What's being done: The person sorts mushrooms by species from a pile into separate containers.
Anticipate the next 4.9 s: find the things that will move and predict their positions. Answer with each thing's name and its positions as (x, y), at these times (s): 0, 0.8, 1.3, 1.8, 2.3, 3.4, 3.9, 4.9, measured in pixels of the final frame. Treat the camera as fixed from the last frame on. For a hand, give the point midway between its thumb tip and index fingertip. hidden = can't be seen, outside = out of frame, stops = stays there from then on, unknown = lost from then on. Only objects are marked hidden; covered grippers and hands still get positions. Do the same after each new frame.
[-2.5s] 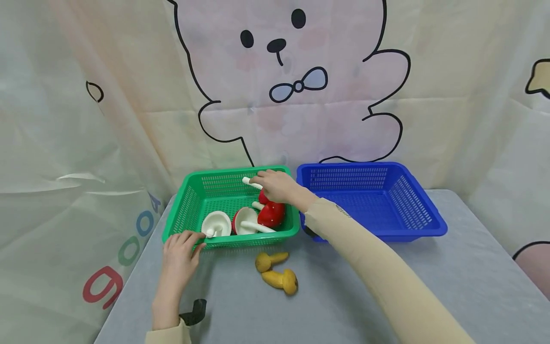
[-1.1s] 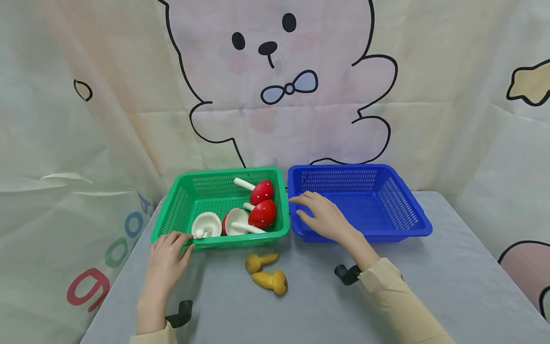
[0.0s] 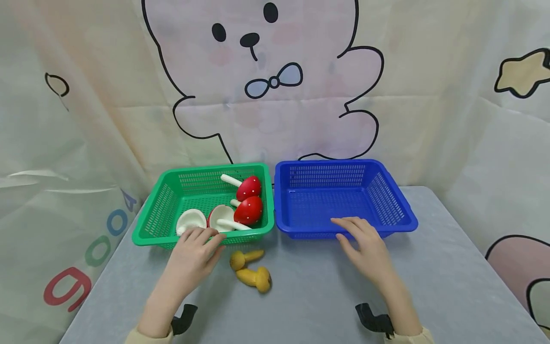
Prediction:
thick-stemmed yellow toy mushroom: (254, 278) (254, 278) (254, 278) (262, 281) (266, 284) (297, 253) (311, 231) (319, 205)
left hand: (225, 246) (265, 277) (267, 285) (268, 288) (273, 290) (304, 259) (320, 235) (326, 210)
right hand: (338, 230) (369, 233) (376, 234) stops

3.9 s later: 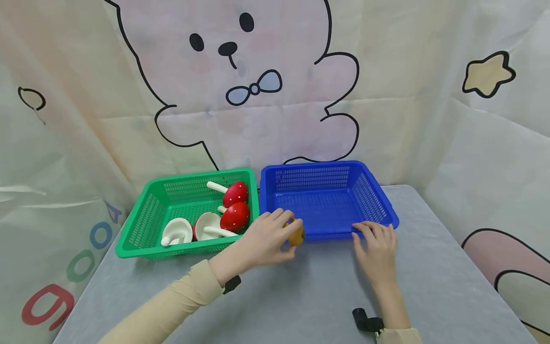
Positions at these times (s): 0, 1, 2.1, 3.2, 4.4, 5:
thick-stemmed yellow toy mushroom: (295, 233) (303, 207) (294, 216) stops
left hand: (302, 237) (310, 212) (308, 203) (299, 218) (277, 259) (254, 266)

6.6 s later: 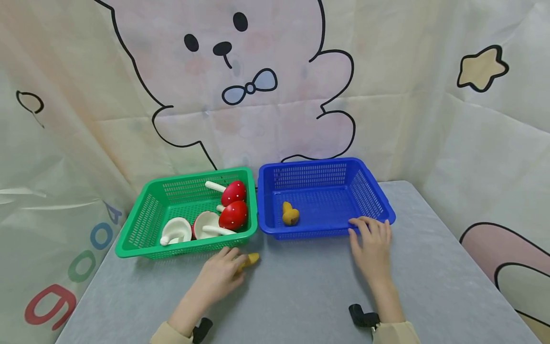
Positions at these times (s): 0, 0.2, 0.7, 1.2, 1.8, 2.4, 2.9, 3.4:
thin-stemmed yellow toy mushroom: (246, 262) (255, 258) (278, 249) (306, 235) (324, 223) (326, 211) (316, 210) (313, 217)
left hand: (248, 269) (256, 267) (276, 257) (297, 239) (315, 227) (320, 215) stops

